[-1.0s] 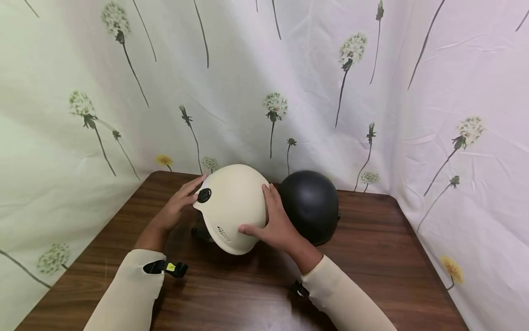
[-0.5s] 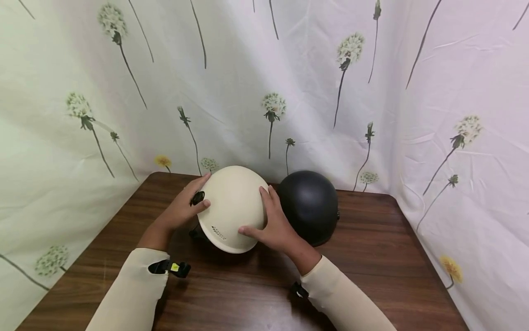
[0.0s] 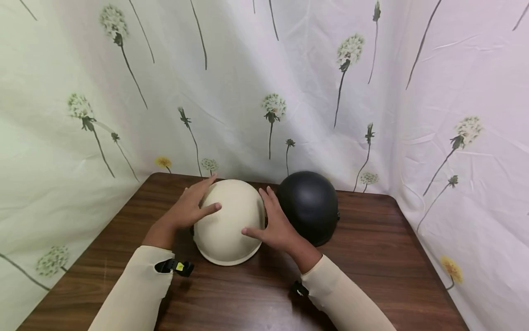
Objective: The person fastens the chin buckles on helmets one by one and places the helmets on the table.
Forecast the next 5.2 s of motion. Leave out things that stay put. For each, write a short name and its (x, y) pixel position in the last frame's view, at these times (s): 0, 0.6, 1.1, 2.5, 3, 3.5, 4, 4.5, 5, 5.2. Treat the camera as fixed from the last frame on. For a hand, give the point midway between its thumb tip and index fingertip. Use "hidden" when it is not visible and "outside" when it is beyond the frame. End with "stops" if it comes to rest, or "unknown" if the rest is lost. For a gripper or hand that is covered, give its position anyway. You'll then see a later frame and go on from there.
cream helmet: (230, 221) (229, 221) (231, 221) (235, 209) stops
left hand: (208, 189) (216, 194) (223, 202) (235, 193) (257, 195) (273, 199) (287, 202) (292, 204) (295, 207) (296, 208)

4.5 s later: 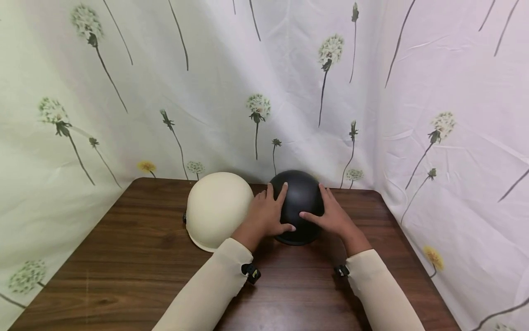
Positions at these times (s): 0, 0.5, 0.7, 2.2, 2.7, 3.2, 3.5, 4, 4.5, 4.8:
black helmet: (296, 207) (298, 208) (299, 209) (307, 210) (295, 207) (286, 209) (287, 216) (295, 223) (297, 222) (305, 222)
left hand: (280, 204) (283, 206) (285, 208) (280, 211) (276, 208) (273, 200) (267, 193) (263, 201) (268, 201) (273, 203)
right hand: (300, 197) (301, 198) (302, 199) (290, 204) (296, 202) (291, 205) (288, 206) (294, 205) (300, 203) (308, 201)

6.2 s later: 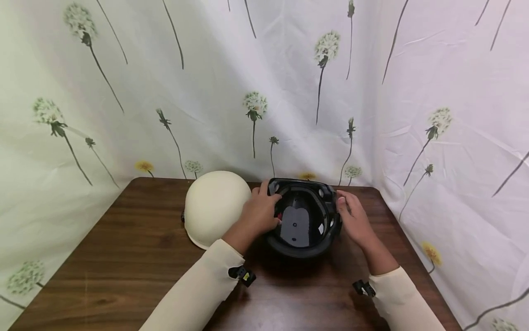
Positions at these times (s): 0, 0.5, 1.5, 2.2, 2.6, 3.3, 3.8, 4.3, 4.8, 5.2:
left hand: (270, 208) (265, 216) (268, 201) (264, 189) (268, 193) (267, 196) (272, 200) (269, 199) (274, 196) (274, 196)
right hand: (327, 193) (338, 189) (341, 196) (355, 196) (341, 193) (317, 195) (316, 200) (308, 198) (299, 195) (294, 195)

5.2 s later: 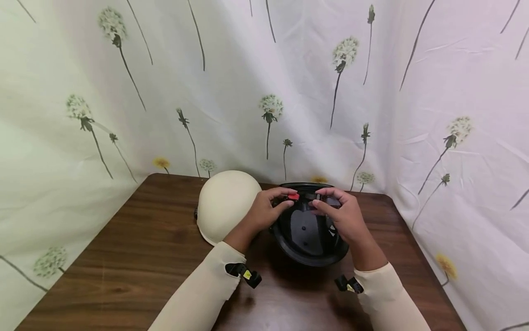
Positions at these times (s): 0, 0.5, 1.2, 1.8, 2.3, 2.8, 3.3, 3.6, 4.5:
left hand: (285, 197) (283, 199) (286, 201) (287, 203) (288, 204) (284, 201) (278, 203) (276, 205) (280, 209)
right hand: (305, 198) (297, 200) (294, 200) (295, 202) (292, 204) (299, 203) (315, 201) (324, 205) (330, 200)

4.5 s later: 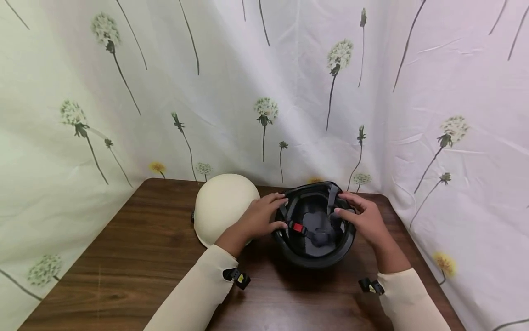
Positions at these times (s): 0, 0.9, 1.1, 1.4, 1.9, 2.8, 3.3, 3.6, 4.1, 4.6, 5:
black helmet: (314, 224) (322, 223) (322, 224) (322, 224) (324, 224) (324, 223) (327, 222) (331, 220) (322, 215) (316, 212) (312, 214)
left hand: (277, 211) (284, 216) (280, 207) (292, 188) (319, 181) (318, 183) (319, 185) (315, 185) (290, 184) (278, 188) (281, 191)
right hand: (326, 202) (314, 192) (314, 193) (316, 191) (320, 189) (329, 227) (325, 240) (325, 237) (312, 235) (315, 231) (312, 230)

